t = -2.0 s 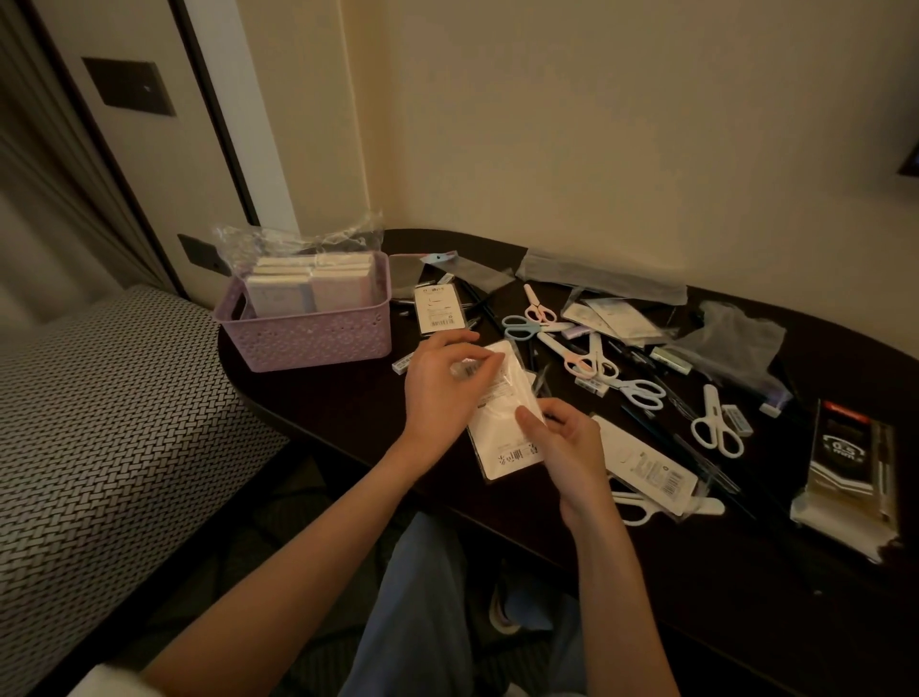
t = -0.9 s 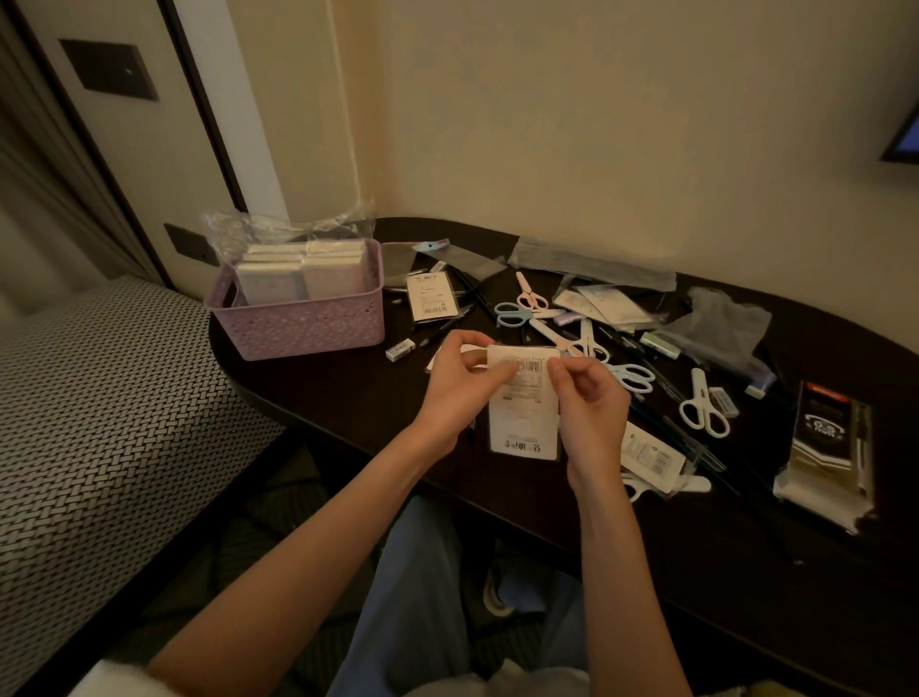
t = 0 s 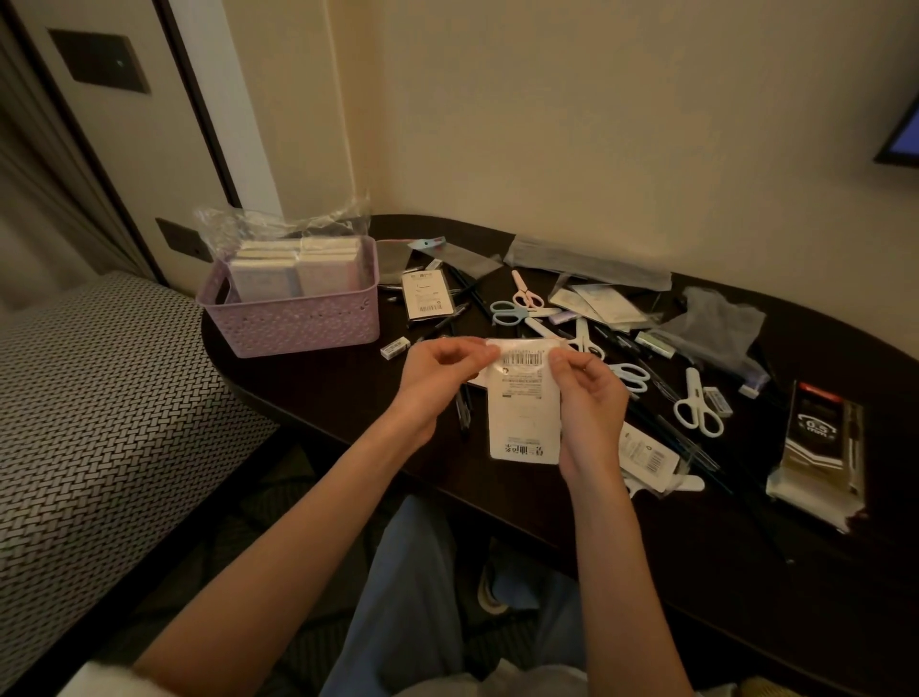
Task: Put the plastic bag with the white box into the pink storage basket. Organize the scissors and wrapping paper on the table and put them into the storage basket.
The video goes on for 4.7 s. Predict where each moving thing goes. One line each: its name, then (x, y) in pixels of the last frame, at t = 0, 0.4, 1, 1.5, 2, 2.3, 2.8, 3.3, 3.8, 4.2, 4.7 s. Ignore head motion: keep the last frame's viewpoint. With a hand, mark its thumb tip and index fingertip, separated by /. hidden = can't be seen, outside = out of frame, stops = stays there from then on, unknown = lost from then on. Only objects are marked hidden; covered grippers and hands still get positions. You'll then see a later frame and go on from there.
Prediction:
clear packet with white barcode card: (523, 401) (503, 387) (463, 334) (359, 252) (301, 259) (295, 280) (281, 299) hidden hidden hidden hidden
clear packet with white barcode card: (480, 379) (480, 379) (480, 379) (480, 379) (480, 379) (480, 379) (480, 379) (480, 379) (480, 379) (457, 351) (474, 346)
left hand: (494, 351)/(496, 353) (493, 336)/(471, 319) (429, 296)/(431, 283) (315, 244)/(310, 238) (261, 254)/(259, 246) (257, 280)/(252, 269) (239, 294)/(249, 291) (238, 300)/(263, 309) (297, 264)/(309, 256) (422, 334)/(431, 321) (433, 357)/(428, 327)
right hand: (554, 352)/(551, 351) (527, 338)/(522, 336) (478, 279)/(474, 280) (385, 256)/(385, 248) (325, 255)/(324, 244) (318, 273)/(316, 261) (312, 290)/(304, 295) (315, 301)/(315, 306) (409, 239)/(397, 239) (479, 385)/(480, 346) (486, 380)/(495, 335)

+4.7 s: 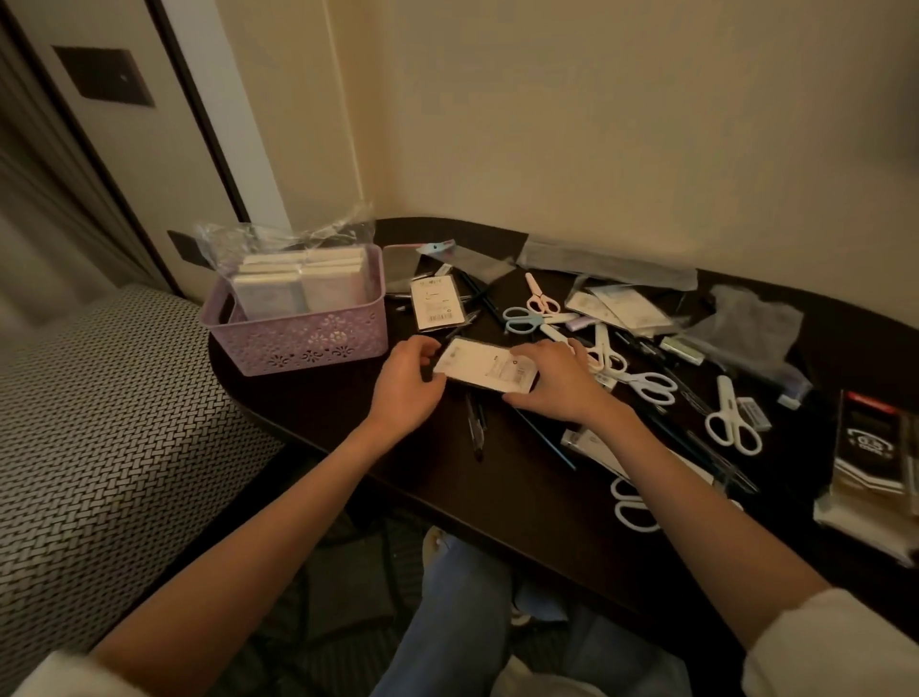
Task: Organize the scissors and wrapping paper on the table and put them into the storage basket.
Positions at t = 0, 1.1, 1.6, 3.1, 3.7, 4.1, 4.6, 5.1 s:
clear packet with white barcode card: (485, 365) (492, 344) (474, 337) (475, 357) (499, 364) (500, 366) (482, 364) (496, 372)
small white scissors: (605, 352) (602, 349) (597, 320) (508, 383) (502, 397) (498, 394) (485, 379) hidden
left hand: (444, 372)/(437, 340) (487, 299)/(471, 307) (476, 288)/(469, 276) (450, 305)/(472, 318) (480, 312)/(501, 324) (479, 317)/(502, 326) (460, 321)/(491, 330) (507, 363)/(513, 343)
right hand: (501, 395)/(509, 346) (608, 378)/(596, 352) (626, 321)/(626, 312) (525, 397)/(521, 379) (515, 409)/(516, 391) (518, 406)/(518, 387) (506, 422)/(510, 364) (519, 390)/(521, 381)

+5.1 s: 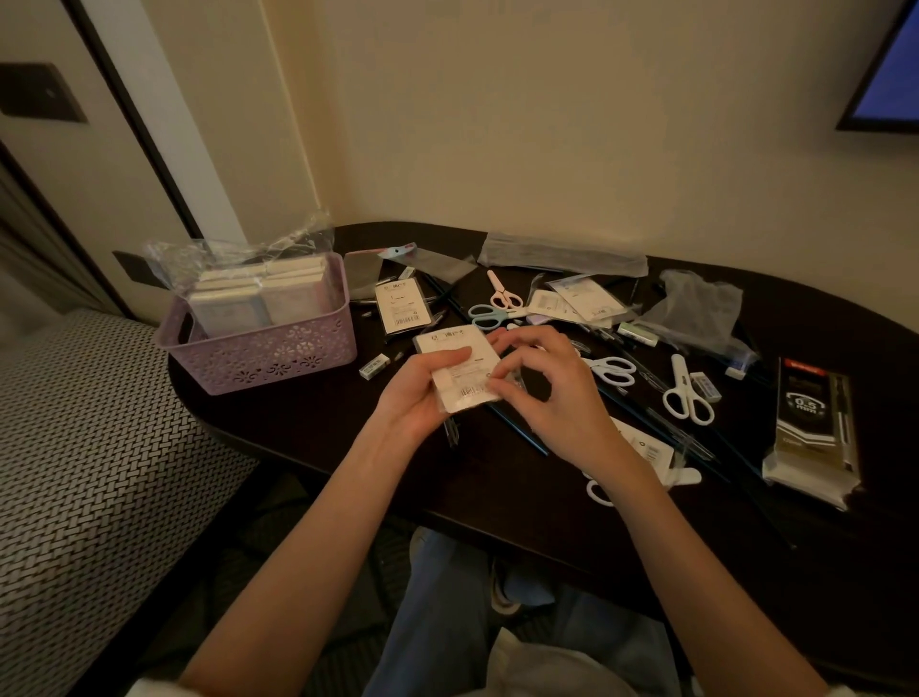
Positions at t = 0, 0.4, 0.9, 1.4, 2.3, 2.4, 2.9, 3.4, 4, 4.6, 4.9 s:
clear packet with white barcode card: (462, 368) (454, 373) (376, 317) (281, 253) (263, 331) hidden hidden hidden hidden hidden hidden
pink scissors with white blade cap: (543, 344) (543, 344) (543, 344) (543, 344) (543, 344) (543, 344) (543, 344) (543, 344) (543, 344) (581, 313) (671, 265)
left hand: (474, 359)/(478, 339) (469, 364)/(462, 358) (355, 287)/(375, 293) (179, 260)/(188, 249) (195, 314)/(201, 314) (195, 313)/(202, 314) (214, 311)/(209, 297) (415, 309)/(414, 280) (518, 349)/(524, 317) (498, 294)/(491, 257) (552, 289)/(551, 262)
right hand: (486, 384)/(488, 375) (487, 391)/(470, 380) (415, 315)/(395, 294) (320, 240)/(314, 237) (275, 313)/(299, 308) (278, 316)/(301, 304) (322, 266)/(317, 270) (575, 308)/(575, 301) (584, 361)/(578, 331) (602, 271)/(601, 278) (715, 243)/(710, 246)

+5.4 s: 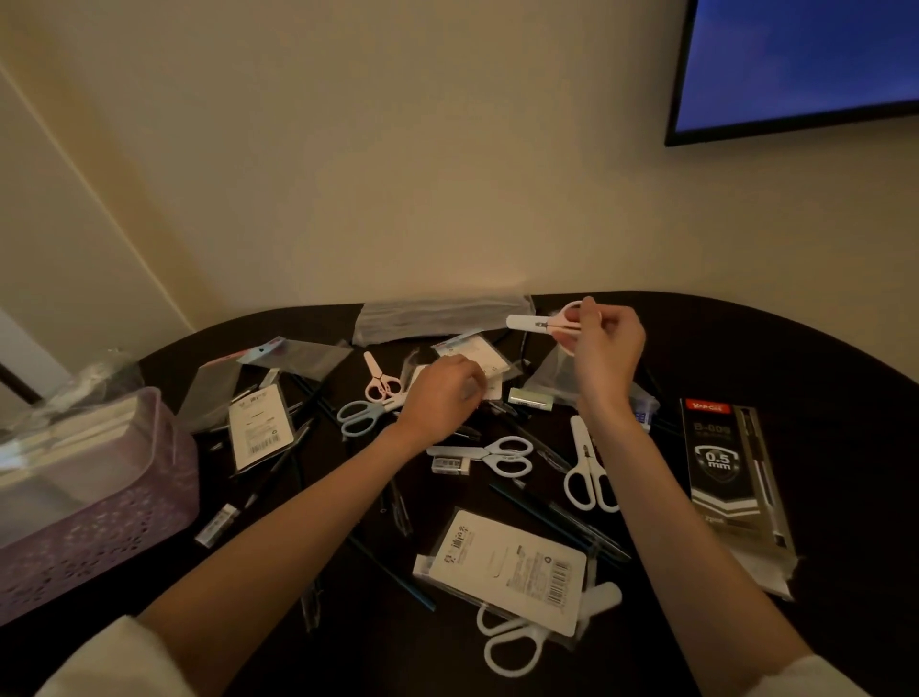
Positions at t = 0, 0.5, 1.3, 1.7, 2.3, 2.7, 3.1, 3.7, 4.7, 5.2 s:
pink scissors with white blade cap: (553, 325) (525, 320) (447, 439) (426, 425) (410, 454) (392, 469) (421, 472) (474, 485) (414, 475) (395, 487)
clear packet with white barcode card: (477, 356) (414, 411) (363, 546) (355, 566) (323, 567) (300, 621) (268, 590) (305, 562) (338, 523) (351, 528)
left hand: (483, 387)/(483, 382) (373, 337)/(380, 327) (329, 452)/(331, 433) (328, 491)/(326, 479) (336, 509)/(343, 496) (328, 558)/(330, 554) (309, 574)/(318, 490) (351, 612)/(337, 478) (378, 574)/(313, 428) (392, 578)/(327, 441)
right hand: (590, 302)/(586, 304) (527, 280)/(530, 285) (345, 458)/(348, 380) (325, 458)/(319, 459) (304, 459)/(297, 472) (298, 471)/(272, 501) (335, 477)/(303, 500) (414, 479)/(365, 514) (405, 423)/(390, 423) (378, 459)/(395, 459)

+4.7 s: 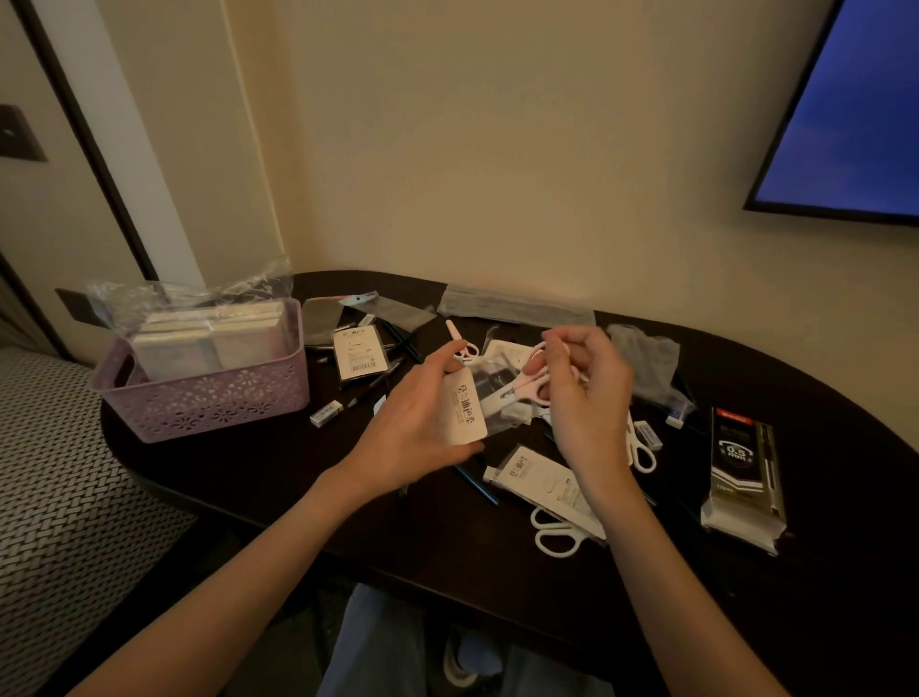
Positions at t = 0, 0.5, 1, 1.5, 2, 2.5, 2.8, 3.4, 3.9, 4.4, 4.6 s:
pink scissors with white blade cap: (528, 385) (507, 394) (503, 409) (465, 391) hidden hidden hidden hidden hidden hidden hidden
clear packet with white barcode card: (459, 410) (468, 416) (472, 413) (456, 407) (477, 450) (473, 447) (474, 448) (466, 448) (331, 336) (239, 297) (209, 292)
left hand: (485, 448)/(466, 336) (494, 454)/(475, 346) (505, 449)/(476, 346) (499, 423)/(431, 335) (464, 410)/(453, 361) (453, 386)/(467, 374) (441, 395)/(460, 381) (451, 394)/(453, 387) (323, 350)/(320, 321) (216, 310)/(258, 297) (201, 310)/(226, 284)
right hand: (550, 336)/(540, 333) (517, 361)/(529, 363) (489, 376)/(501, 368) (481, 368)/(500, 349) (508, 383)/(496, 375) (508, 411)/(493, 377) (518, 423)/(491, 398) (490, 400)/(478, 382) (370, 288)/(363, 282) (273, 255)/(267, 243) (250, 250)/(245, 239)

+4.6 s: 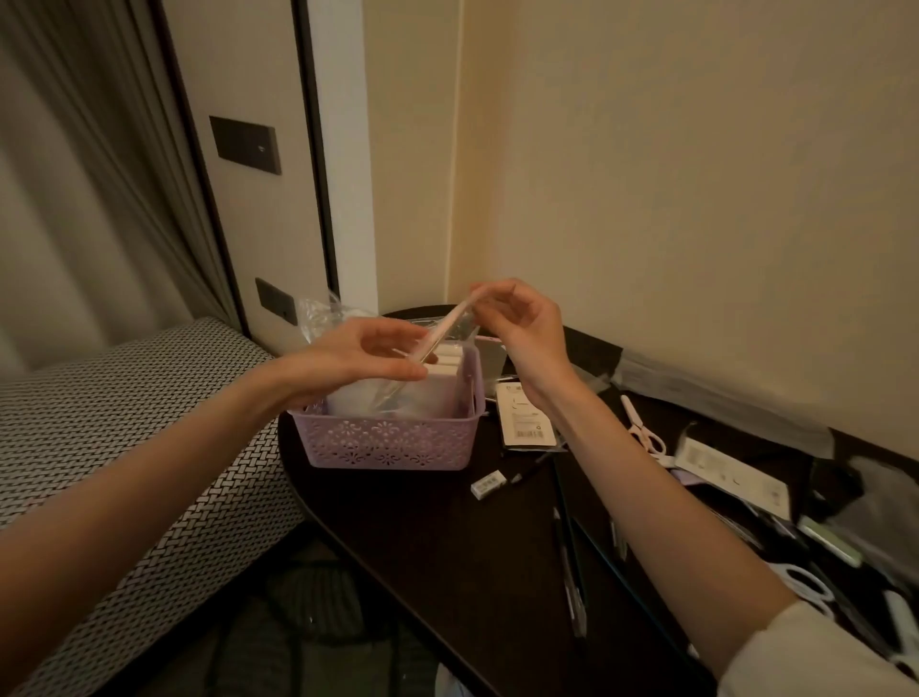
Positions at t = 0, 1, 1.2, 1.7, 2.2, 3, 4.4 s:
clear packet with white barcode card: (427, 349) (390, 411) (388, 413) hidden hidden hidden hidden
left hand: (429, 379)/(437, 338) (367, 417)/(386, 400) (363, 413)/(382, 403) (368, 397)/(366, 415) (420, 385)/(425, 378) (647, 466)/(654, 436) (649, 422)/(651, 409)
right hand: (472, 309)/(473, 297) (424, 414)/(432, 390) (420, 408)/(436, 384) (423, 406)/(427, 392) (539, 369)/(534, 352) (726, 509)/(739, 449) (700, 485)/(702, 426)

